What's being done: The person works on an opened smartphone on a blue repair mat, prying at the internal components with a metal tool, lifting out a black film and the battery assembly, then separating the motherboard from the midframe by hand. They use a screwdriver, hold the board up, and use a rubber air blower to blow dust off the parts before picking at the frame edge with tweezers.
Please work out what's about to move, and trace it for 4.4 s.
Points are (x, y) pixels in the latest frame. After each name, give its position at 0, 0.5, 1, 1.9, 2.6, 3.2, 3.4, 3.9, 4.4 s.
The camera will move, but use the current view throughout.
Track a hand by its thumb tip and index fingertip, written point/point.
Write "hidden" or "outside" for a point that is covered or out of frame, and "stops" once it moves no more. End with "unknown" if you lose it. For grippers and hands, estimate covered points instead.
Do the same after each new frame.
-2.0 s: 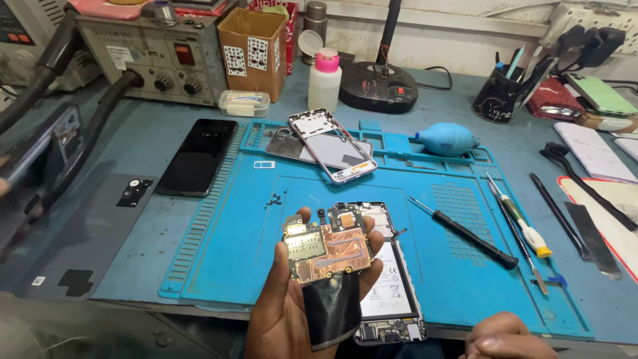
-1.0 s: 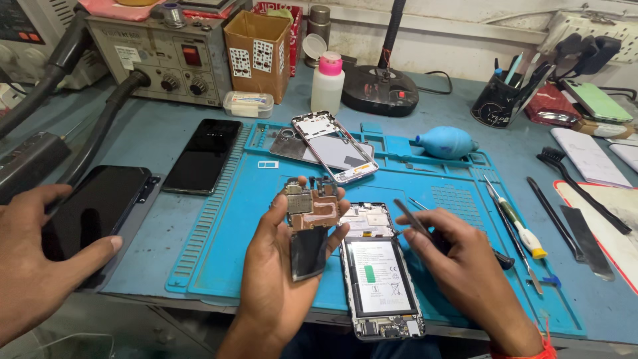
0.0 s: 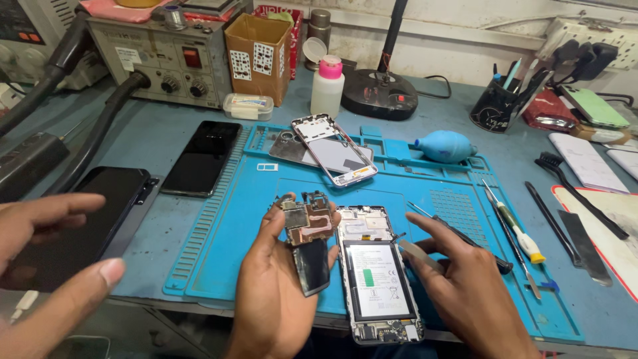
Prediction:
phone motherboard with copper foil and black film: (308, 236) (308, 237) (321, 230) (329, 209) stops
opened phone chassis with battery: (376, 271) (384, 263) (401, 248) (405, 229) (406, 231) (407, 227) (409, 228) (410, 227) (399, 231)
metal tweezers: (431, 262) (438, 249) (471, 240) (456, 235) (458, 238) (464, 240) (466, 240) (469, 244) (454, 238)
left hand: (272, 212)/(297, 202) (271, 215)/(293, 198) (281, 208)/(297, 180) (290, 183)/(325, 163) (295, 189)/(322, 169) (293, 187)/(320, 167) (294, 188)/(321, 168) (291, 189)/(320, 168) (294, 191)/(323, 174)
right hand: (407, 250)/(412, 214) (397, 263)/(403, 216) (414, 244)/(413, 227) (419, 224)/(407, 216) (421, 229)/(409, 219) (422, 227)/(413, 219) (423, 228)/(414, 220) (424, 229)/(414, 221) (416, 227)/(408, 223)

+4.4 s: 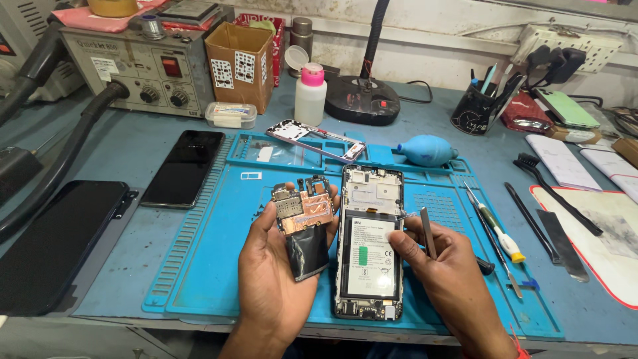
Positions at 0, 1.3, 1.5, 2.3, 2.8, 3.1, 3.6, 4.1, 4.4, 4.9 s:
phone motherboard with copper foil and black film: (305, 223) (302, 224) (302, 225) (319, 230) (323, 233) (320, 231) (314, 233) (310, 240) stops
opened phone chassis with battery: (370, 242) (371, 242) (371, 243) (379, 247) (384, 248) stops
metal tweezers: (431, 244) (434, 248) (435, 250) (439, 249) (449, 254) (449, 252) (447, 255) (459, 264) stops
left hand: (267, 204)/(298, 186) (262, 206)/(293, 186) (263, 205)/(298, 186) (285, 209)/(322, 194) (285, 211)/(325, 192) (279, 207)/(317, 190) (274, 208)/(316, 188) (263, 216)/(301, 190) stops
right hand: (393, 235)/(387, 230) (395, 237)/(387, 228) (395, 238)/(387, 229) (406, 243)/(404, 226) (414, 246)/(414, 226) (413, 244)/(410, 226) (409, 245)/(406, 227) stops

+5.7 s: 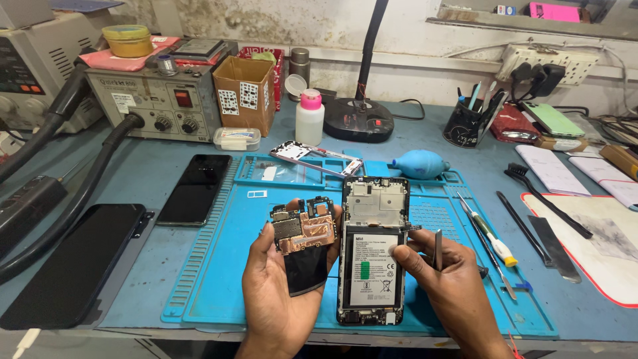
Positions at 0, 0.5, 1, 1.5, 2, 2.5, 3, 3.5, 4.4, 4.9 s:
opened phone chassis with battery: (373, 250) (372, 252) (370, 251) (367, 251) (363, 248) (356, 249) stops
metal tweezers: (439, 259) (428, 256) (426, 258) (430, 242) (413, 204) (392, 199) (377, 196) (384, 193) (426, 192) (448, 213)
right hand: (397, 250)/(390, 239) (394, 247)/(385, 242) (391, 246)/(385, 239) (398, 233)/(389, 225) (381, 207)/(381, 183) (364, 219)/(370, 174) (348, 205)/(363, 168) (365, 200)/(372, 170) (438, 184)/(392, 182) (424, 210)/(412, 232)

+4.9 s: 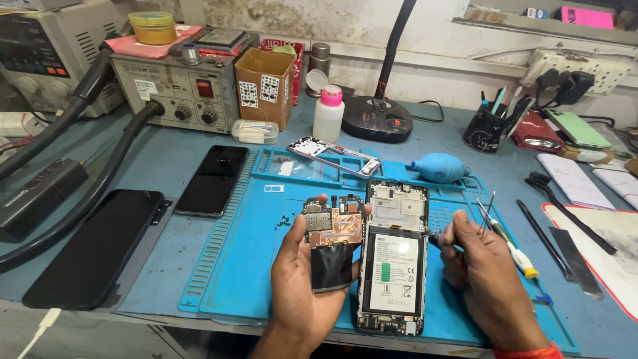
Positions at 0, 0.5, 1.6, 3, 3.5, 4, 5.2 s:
metal tweezers: (485, 221) (448, 259) (451, 260) (451, 260) (461, 265) (462, 267) (447, 264)
left hand: (297, 216)/(326, 196) (303, 213)/(353, 206) (307, 217)/(351, 204) (309, 219)/(349, 207) (304, 219)/(337, 202) (303, 222)/(330, 201) (308, 220)/(336, 209)
right hand: (459, 216)/(445, 238) (408, 263)/(403, 246) (423, 251)/(412, 245) (421, 254)/(416, 231) (429, 255)/(428, 229) (429, 255)/(427, 230) (420, 256)/(418, 237)

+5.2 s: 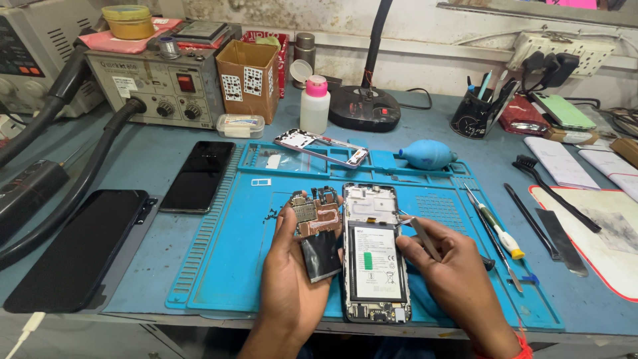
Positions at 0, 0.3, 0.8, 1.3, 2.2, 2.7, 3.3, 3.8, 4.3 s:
phone motherboard with copper foil and black film: (318, 229) (319, 233) (322, 235) (324, 235) (316, 236) (306, 228) (299, 221) (282, 223) (272, 226)
blue rubber air blower: (427, 155) (427, 155) (427, 155) (427, 155) (427, 155) (427, 155) (419, 137) (365, 164) (350, 183)
left hand: (283, 209)/(313, 197) (293, 209)/(309, 200) (300, 210)/(314, 202) (300, 211)/(315, 201) (282, 208)/(327, 201) (276, 201)/(312, 197) (272, 191)/(292, 192) (255, 195)/(277, 195) (247, 198)/(267, 198)
right hand: (400, 241)/(399, 223) (395, 241)/(404, 227) (396, 238)/(405, 231) (403, 239)/(409, 237) (417, 241)/(422, 226) (425, 250)/(426, 219) (422, 158)/(420, 119) (354, 191)/(354, 152) (339, 197)/(341, 172)

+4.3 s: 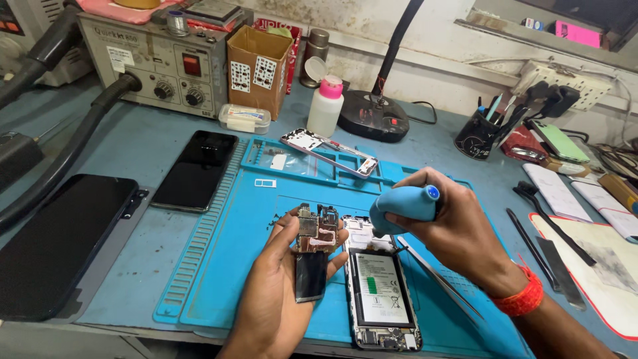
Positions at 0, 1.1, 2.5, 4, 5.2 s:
phone motherboard with copper foil and black film: (314, 249) (313, 250) (322, 251) (329, 251) (330, 251)
blue rubber air blower: (404, 207) (406, 202) (402, 216) (417, 207) (414, 206)
left hand: (289, 214)/(308, 215) (290, 219)/(310, 216) (295, 221)/(313, 216) (300, 217)/(320, 216) (303, 215)/(324, 216)
right hand: (389, 221)/(393, 193) (391, 219)/(392, 186) (382, 234)/(387, 192) (402, 218)/(405, 185) (404, 215)/(408, 190)

